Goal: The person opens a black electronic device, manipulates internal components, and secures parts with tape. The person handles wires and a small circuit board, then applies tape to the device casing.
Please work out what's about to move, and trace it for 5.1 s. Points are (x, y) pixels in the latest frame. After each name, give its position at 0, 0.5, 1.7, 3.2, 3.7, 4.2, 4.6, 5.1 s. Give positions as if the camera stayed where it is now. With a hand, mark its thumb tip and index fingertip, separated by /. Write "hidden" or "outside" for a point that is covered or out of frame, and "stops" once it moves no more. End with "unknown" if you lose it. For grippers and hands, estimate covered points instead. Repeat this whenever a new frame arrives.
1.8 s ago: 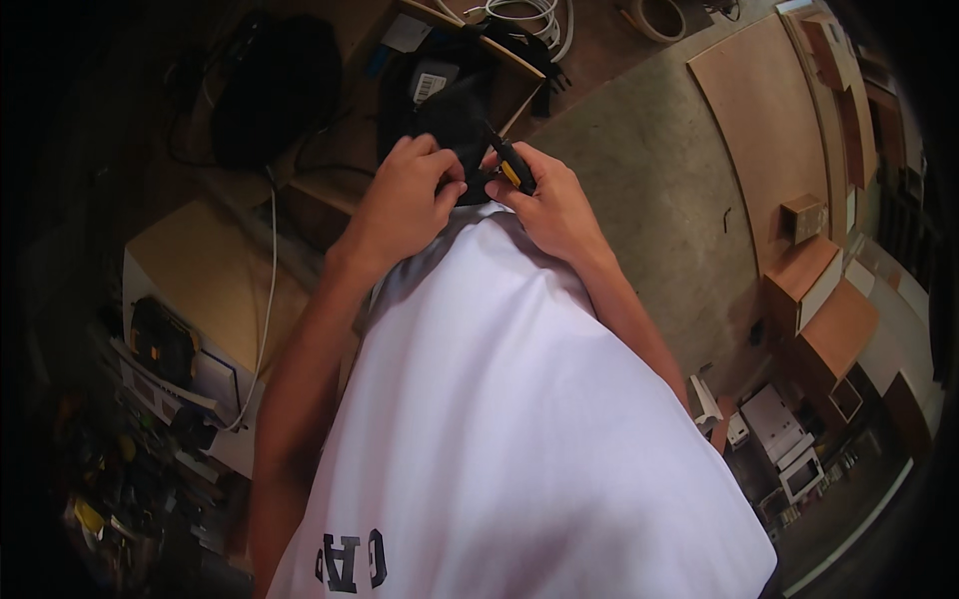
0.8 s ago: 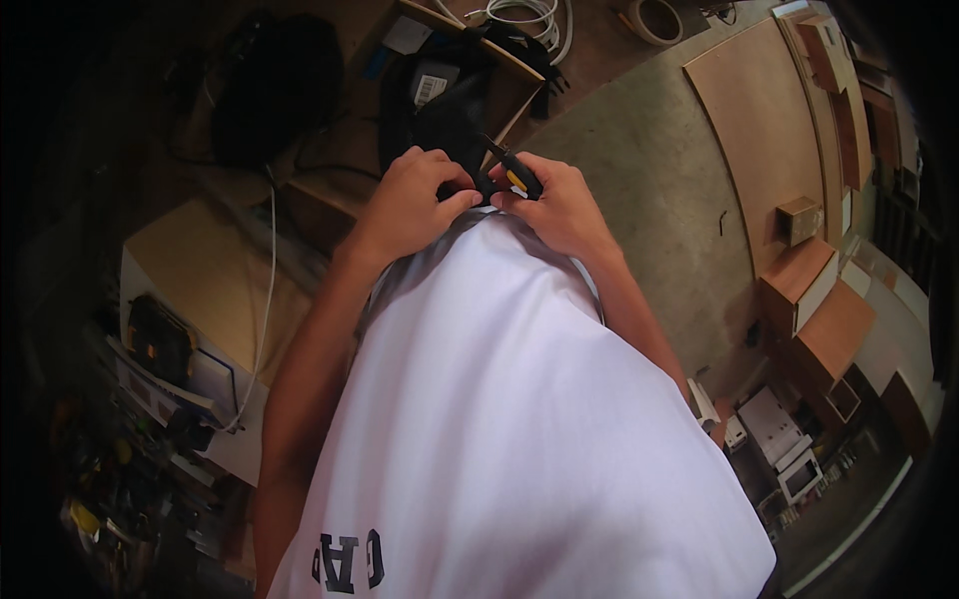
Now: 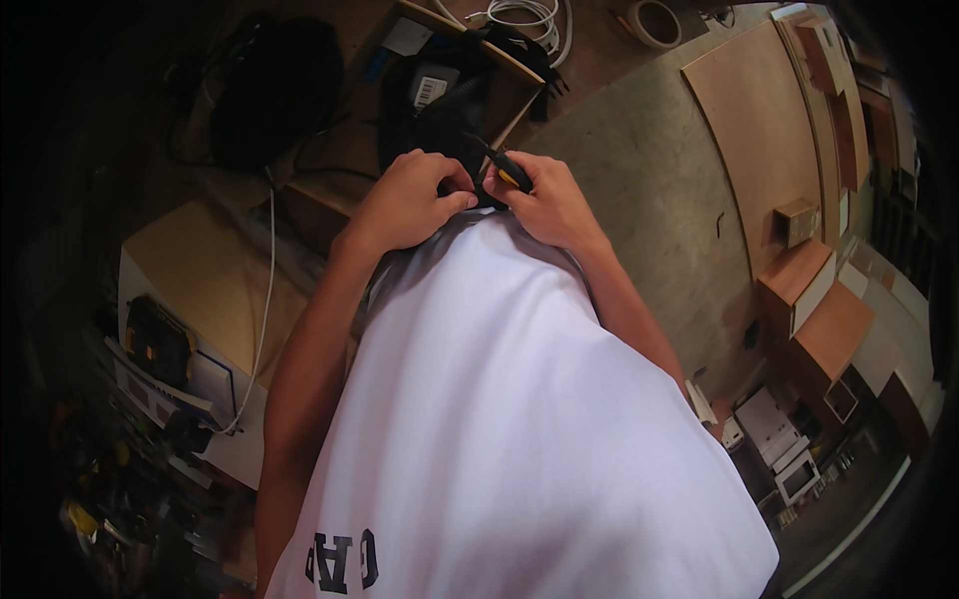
black and yellow utility knife: (508, 169) (558, 189) (513, 162) (512, 164) (538, 193) (526, 227) (524, 227) (499, 169)
left hand: (468, 194)/(466, 186) (451, 210)/(440, 215) (440, 204)/(420, 199) (464, 202)/(426, 214) (458, 198)/(447, 205) (458, 206)/(438, 191) (452, 204)/(439, 195) (444, 201)/(425, 186)
right hand: (493, 181)/(492, 180) (532, 200)/(534, 187) (489, 182)/(487, 179) (489, 193)/(494, 174) (530, 199)/(530, 182) (518, 230)/(504, 197) (515, 230)/(501, 201) (474, 192)/(490, 202)

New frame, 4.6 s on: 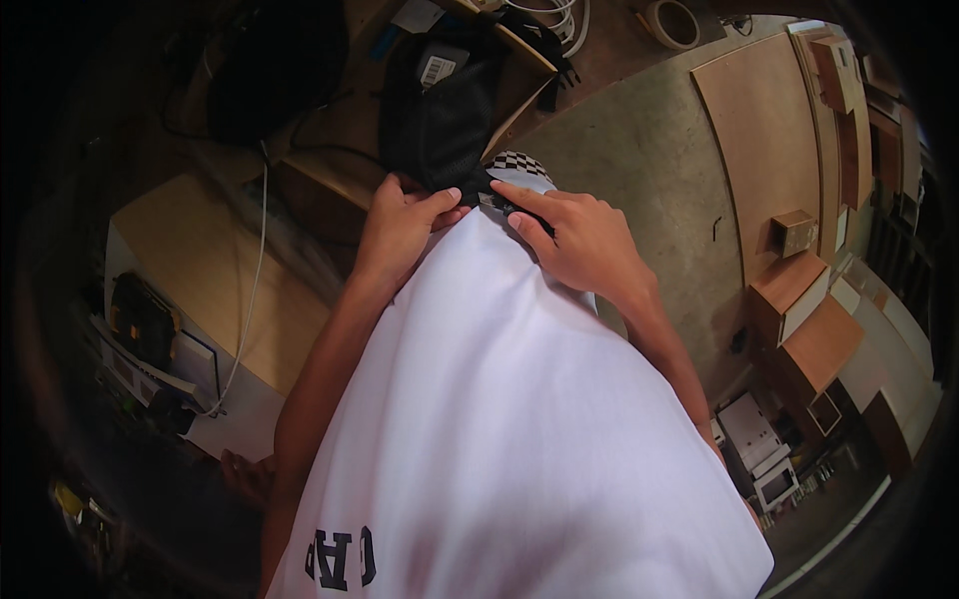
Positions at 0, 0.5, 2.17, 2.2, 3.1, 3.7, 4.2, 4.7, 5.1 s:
black and yellow utility knife: (524, 217) (503, 156) (535, 147) (536, 149) (532, 189) (533, 190) (523, 201) (520, 207) (516, 208)
left hand: (452, 189)/(439, 179) (444, 185)/(425, 168) (470, 170)/(464, 165) (469, 170)/(464, 165) (469, 165)/(464, 163) (467, 168)/(464, 164) (474, 181)/(471, 177) (474, 188)/(472, 186) (473, 192)/(470, 189)
right hand: (516, 220)/(503, 189) (476, 178)/(491, 189) (504, 173)/(504, 155) (506, 172)/(505, 153) (516, 194)/(512, 155) (513, 194)/(510, 159) (507, 200)/(509, 170) (503, 206)/(507, 183) (500, 205)/(504, 190)

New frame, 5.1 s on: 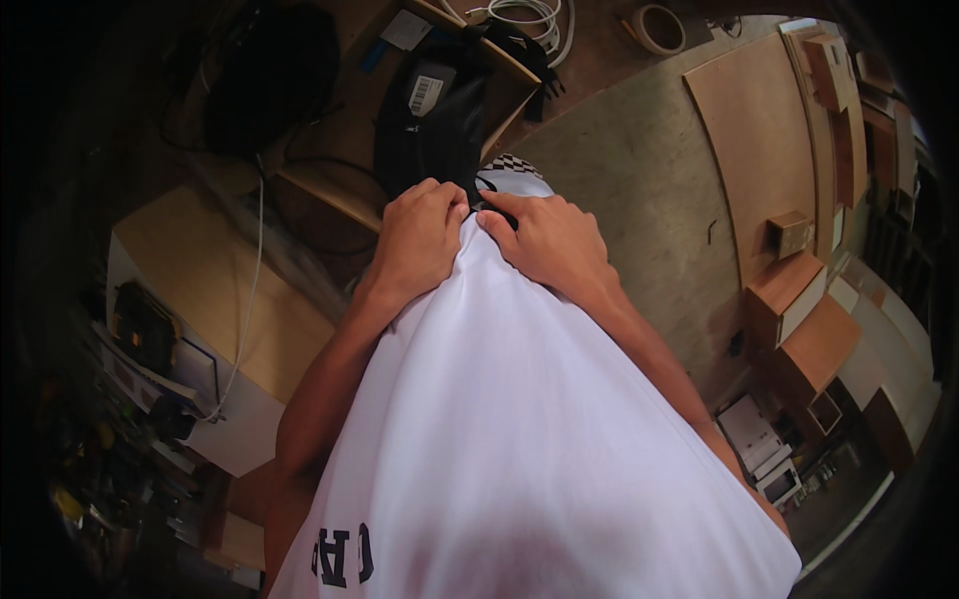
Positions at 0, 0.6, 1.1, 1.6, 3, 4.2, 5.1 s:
black and yellow utility knife: (503, 219) (516, 219) (512, 171) (504, 176) (500, 215) outside outside
left hand: (461, 203)/(459, 200) (451, 196)/(450, 197) (452, 186)/(450, 186) (456, 177)/(451, 178) (463, 196)/(460, 198) (418, 153)/(399, 153) (371, 118)/(366, 107)
right hand: (487, 216)/(492, 201) (498, 226)/(516, 217) (497, 195)/(490, 190) (476, 203)/(486, 190) (491, 211)/(490, 200) outside (381, 64)/(402, 58)

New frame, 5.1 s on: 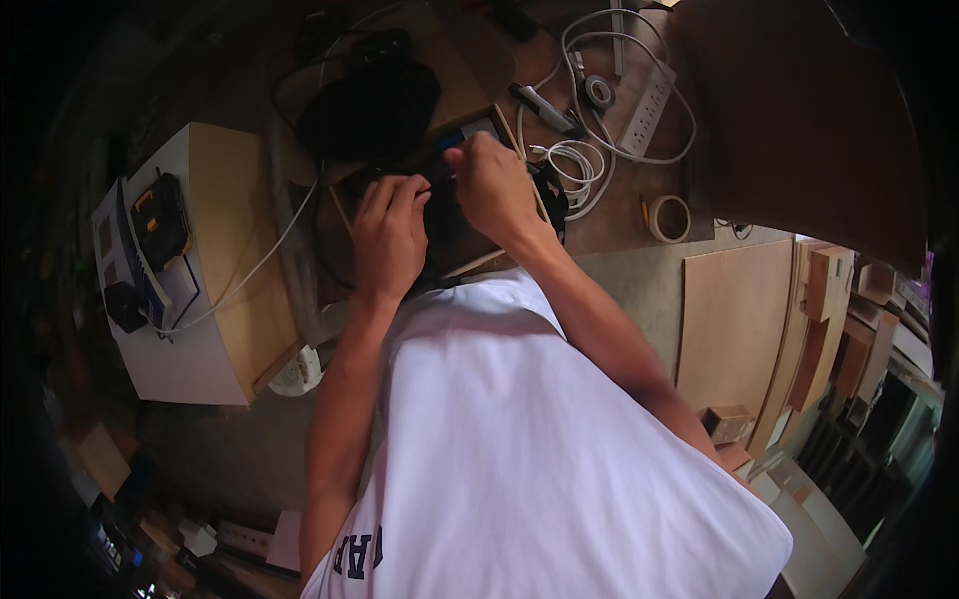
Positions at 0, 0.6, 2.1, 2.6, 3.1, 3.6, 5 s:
black waist bag: (447, 217) (446, 195) (303, 191) (425, 192) (447, 218) (453, 213) (467, 204)
coiled white cable: (571, 169) (572, 167) (470, 176) (461, 166) (453, 158) (447, 152) (447, 152)
left hand: (421, 193)/(422, 183) (407, 182)/(406, 171) (156, 142)/(146, 125) (399, 165)/(396, 149) (444, 191)/(446, 172) (395, 281)/(384, 267) (387, 226)/(390, 226)
right hand: (450, 154)/(466, 157) (587, 204)/(581, 172) (490, 214)/(475, 199) (512, 284)/(497, 267) (505, 197)/(503, 179) (436, 250)/(405, 239) (412, 227)/(413, 225)

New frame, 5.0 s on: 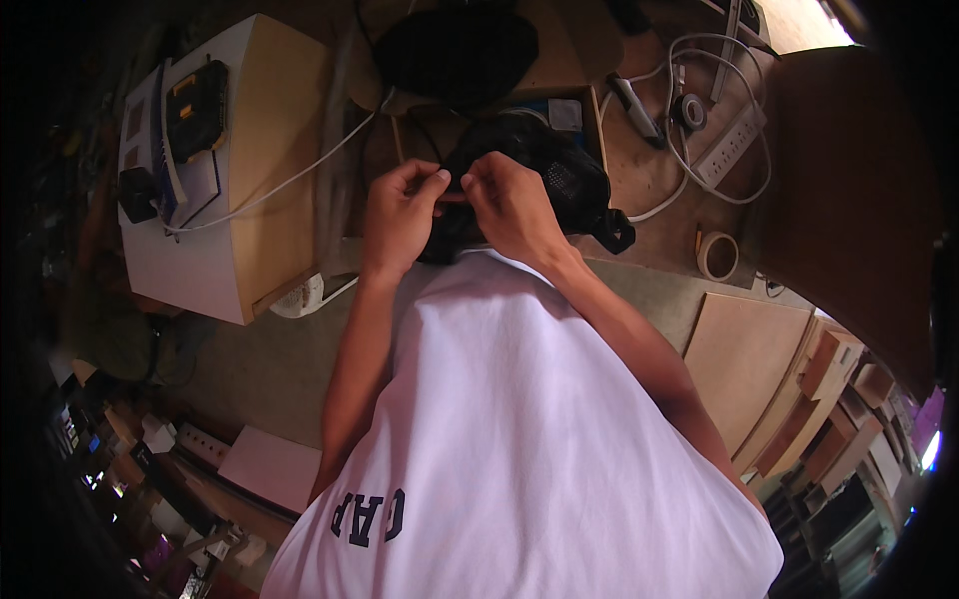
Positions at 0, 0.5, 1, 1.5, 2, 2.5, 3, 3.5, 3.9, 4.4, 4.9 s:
black waist bag: (532, 177) (503, 180) (512, 176) (542, 172) (529, 171) (525, 172) (513, 185) (513, 185) (513, 185) (513, 185) (531, 187)
black cable: (426, 135) (426, 135) (410, 174) (297, 192) (249, 105) (238, 166) (365, 164) (481, 100) (372, 116) (287, 142) (308, 180)
left hand: (444, 174)/(446, 175) (412, 193)/(418, 182) (433, 232)/(410, 203) (319, 211)/(303, 189) (194, 86)/(182, 75) unknown
right hand: (471, 184)/(472, 181) (575, 186)/(586, 167) (596, 168)/(596, 159) (428, 259)/(385, 185) (428, 197)/(430, 190) (410, 198)/(408, 186) outside (729, 52)/(692, 31) (366, 268)/(320, 269) (445, 198)/(432, 186) (472, 192)/(462, 183)

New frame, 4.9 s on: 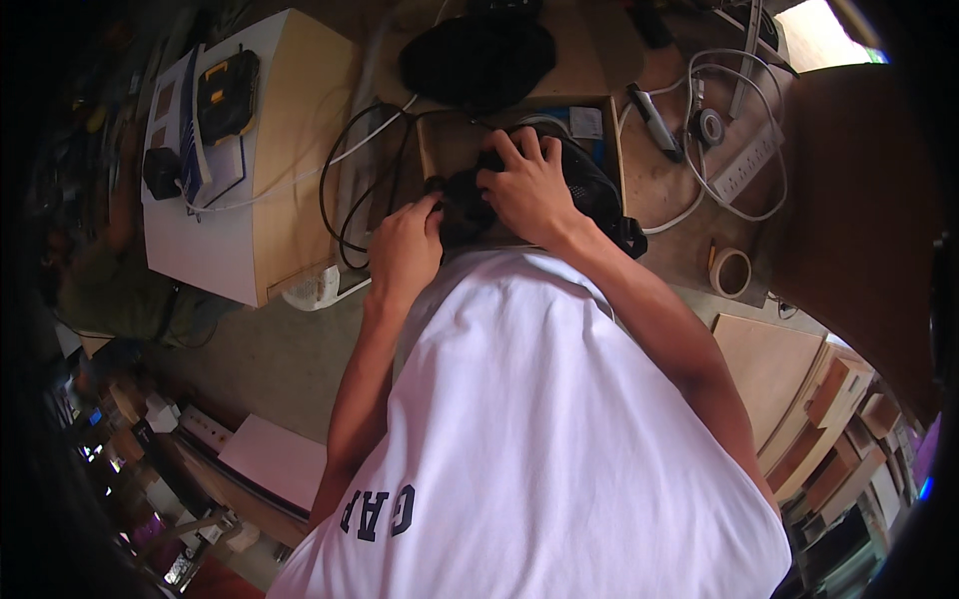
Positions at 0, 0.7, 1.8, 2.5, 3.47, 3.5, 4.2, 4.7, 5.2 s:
black waist bag: (547, 192) (516, 178) (531, 190) (530, 180) (498, 195) (495, 196) (525, 186) (528, 184) (535, 182)
black cable: (330, 172) (330, 172) (335, 108) (336, 115) (325, 158) (324, 160) (327, 168) (330, 150) (330, 139)
left hand: (433, 212)/(436, 199) (590, 229)/(592, 212) (515, 120)/(492, 121) (544, 126)/(509, 124) (452, 177)/(451, 161) (447, 178)/(449, 160) (457, 199)/(453, 193) (466, 195)/(460, 187) (461, 191)/(465, 182)
right hand: (490, 195)/(481, 185) (619, 241)/(626, 208) (637, 274)/(647, 254) (579, 177)/(587, 167) (495, 201)/(482, 189) (495, 203)/(484, 191) (500, 170)/(510, 167) (492, 178)/(499, 165) (495, 176)/(500, 160)

